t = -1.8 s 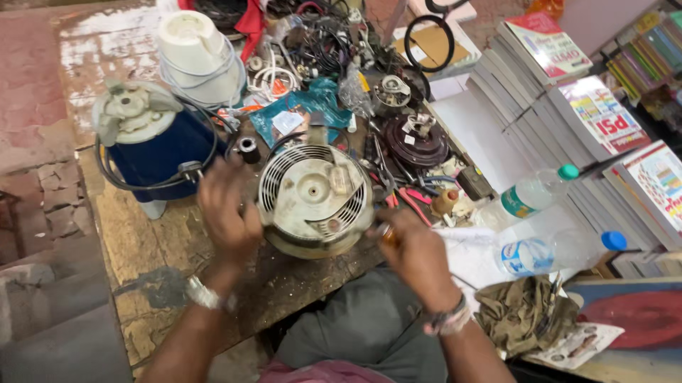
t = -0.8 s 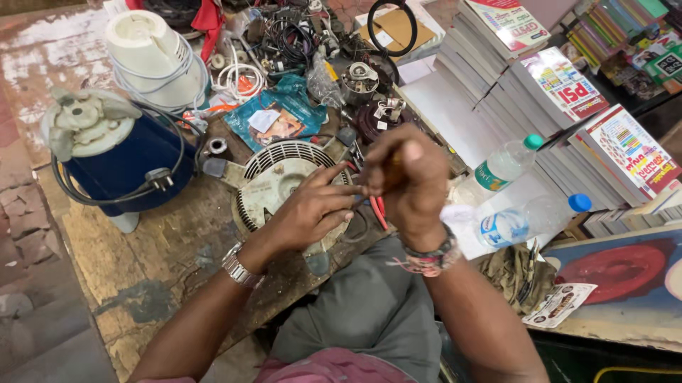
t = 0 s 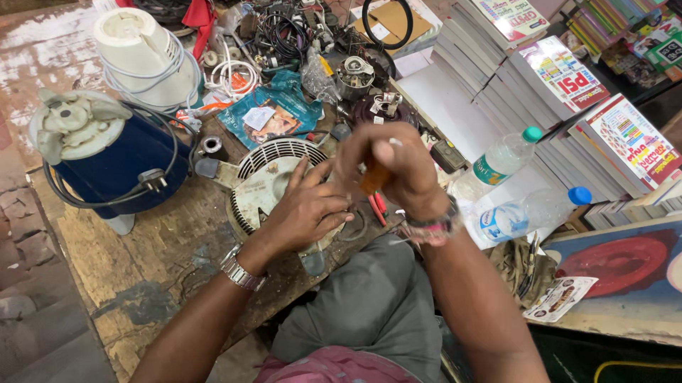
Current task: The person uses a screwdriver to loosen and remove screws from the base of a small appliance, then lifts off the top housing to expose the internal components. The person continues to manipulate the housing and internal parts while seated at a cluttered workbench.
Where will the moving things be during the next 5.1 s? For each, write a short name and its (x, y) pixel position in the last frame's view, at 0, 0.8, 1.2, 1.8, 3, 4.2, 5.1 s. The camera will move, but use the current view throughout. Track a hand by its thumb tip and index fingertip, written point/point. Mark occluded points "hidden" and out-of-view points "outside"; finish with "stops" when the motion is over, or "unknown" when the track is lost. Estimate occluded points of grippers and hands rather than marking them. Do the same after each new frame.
orange-handled screwdriver: (374, 176) (351, 204) (354, 185) (362, 172) (362, 177) (335, 186) (356, 172)
left hand: (348, 222)/(351, 209) (332, 235)/(336, 220) (338, 228)/(332, 221) (335, 232)/(335, 215) (331, 235)/(334, 217) (333, 226)/(339, 203) (336, 233)/(344, 202)
right hand: (384, 146)/(346, 170) (364, 173)/(357, 160) (347, 154)/(337, 138) (349, 153)/(348, 149) (351, 149)/(348, 147) (323, 213)/(334, 189) (340, 210)/(340, 184)

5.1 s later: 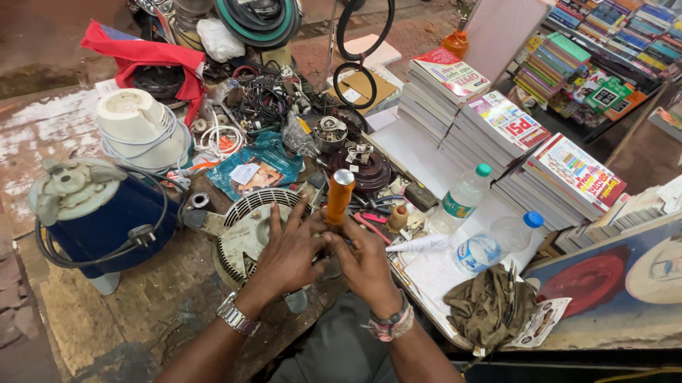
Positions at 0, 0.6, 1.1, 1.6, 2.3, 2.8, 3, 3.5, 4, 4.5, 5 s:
orange-handled screwdriver: (338, 202) (350, 218) (443, 222) (404, 249) (399, 251) (403, 249) (403, 241) (404, 227) stops
left hand: (325, 266)/(331, 237) (322, 266)/(328, 248) (325, 268)/(331, 256) (330, 261)/(326, 256) (322, 264)/(325, 254) (326, 263)/(329, 252) (321, 265)/(325, 256) (327, 260)/(329, 251) stops
right hand: (326, 238)/(324, 214) (327, 242)/(329, 225) (403, 234)/(404, 224) (373, 255)/(373, 246) (368, 259)/(367, 251) (371, 259)/(370, 248) (374, 254)/(372, 243) (371, 244)/(369, 232) stops

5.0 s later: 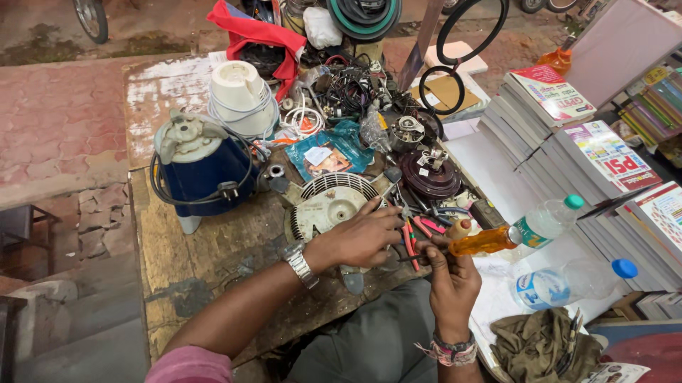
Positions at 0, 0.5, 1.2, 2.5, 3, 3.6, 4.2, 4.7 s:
orange-handled screwdriver: (474, 244) (471, 244) (460, 241) (400, 214) (399, 214) (414, 212) (477, 224) (462, 232)
left hand: (383, 256)/(390, 246) (378, 254)/(387, 249) (388, 271)/(398, 244) (390, 256)/(384, 243) (387, 255)/(392, 238) (391, 256)/(398, 239) (384, 258)/(383, 250) (381, 258)/(387, 244)
right hand: (434, 250)/(435, 238) (431, 250)/(433, 238) (424, 253)/(422, 245) unknown

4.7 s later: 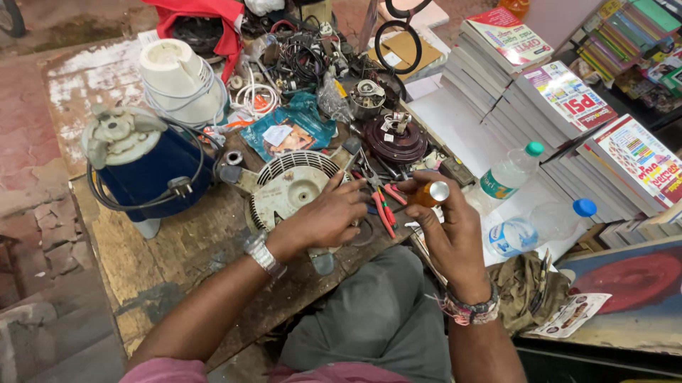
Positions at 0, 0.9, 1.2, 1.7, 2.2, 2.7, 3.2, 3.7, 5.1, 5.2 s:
orange-handled screwdriver: (426, 197) (421, 184) (417, 186) (428, 190) (377, 207) (382, 209) (388, 211) (378, 214) stops
right hand: (412, 204)/(416, 176) (406, 193)/(444, 144) (402, 195)/(439, 145) (416, 193)/(448, 159) (371, 214)/(382, 189) (376, 216)/(389, 191) (378, 217)/(395, 192) (370, 219)/(382, 196) stops

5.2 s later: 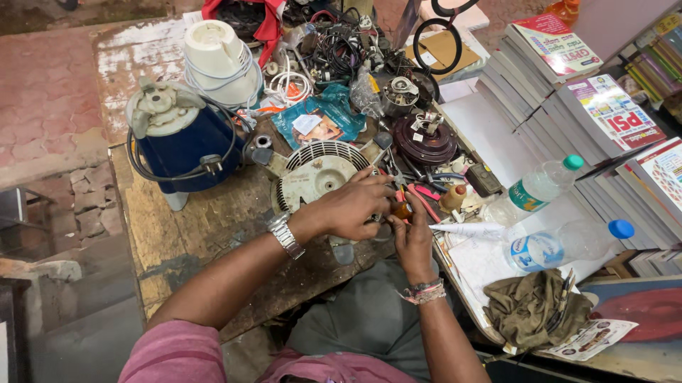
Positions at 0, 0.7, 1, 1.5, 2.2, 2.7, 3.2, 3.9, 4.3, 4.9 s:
left hand: (373, 228)/(382, 216) (373, 225)/(382, 213) (374, 225)/(388, 209) (378, 223)/(385, 213) (377, 225)/(385, 213) (377, 225)/(391, 208) (376, 225)/(386, 214) (378, 228)/(385, 219) (391, 223)/(378, 218) (245, 249)/(245, 244)

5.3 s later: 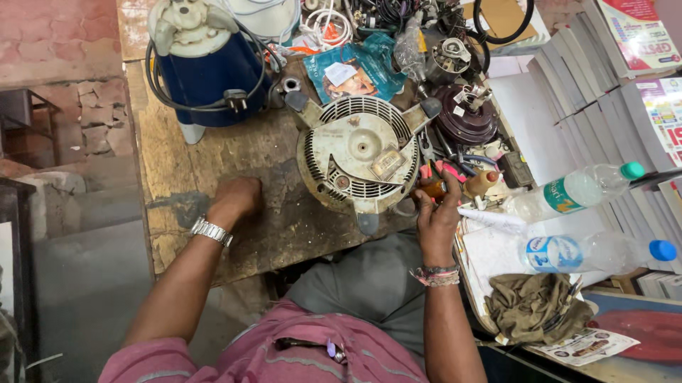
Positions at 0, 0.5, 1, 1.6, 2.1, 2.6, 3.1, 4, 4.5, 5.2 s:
cream mixer grinder body with vented base: (359, 152) (359, 152) (372, 156) (412, 201) (399, 207) (369, 200) (367, 202) (389, 204) (395, 187) (346, 156)
orange-handled screwdriver: (430, 189) (431, 192) (524, 206) (545, 242) (488, 232) (518, 233) (497, 228) (424, 207) (539, 248) (452, 214)
left hand: (255, 198)/(252, 195) (290, 149)/(263, 122) (324, 117)/(310, 97) (362, 175)/(353, 148) (353, 188)/(342, 162) (306, 181)/(295, 157) (304, 184)/(294, 161) (352, 188)/(341, 161) (347, 161)/(339, 140) (275, 134)/(266, 125)
right hand: (422, 191)/(448, 173) (416, 195)/(445, 173) (507, 202)/(572, 197) (533, 240)/(628, 264) (476, 236)/(561, 243) (506, 238)/(590, 252) (477, 232)/(556, 234) (409, 217)/(455, 203) (524, 252)/(601, 274) (450, 220)/(465, 216)

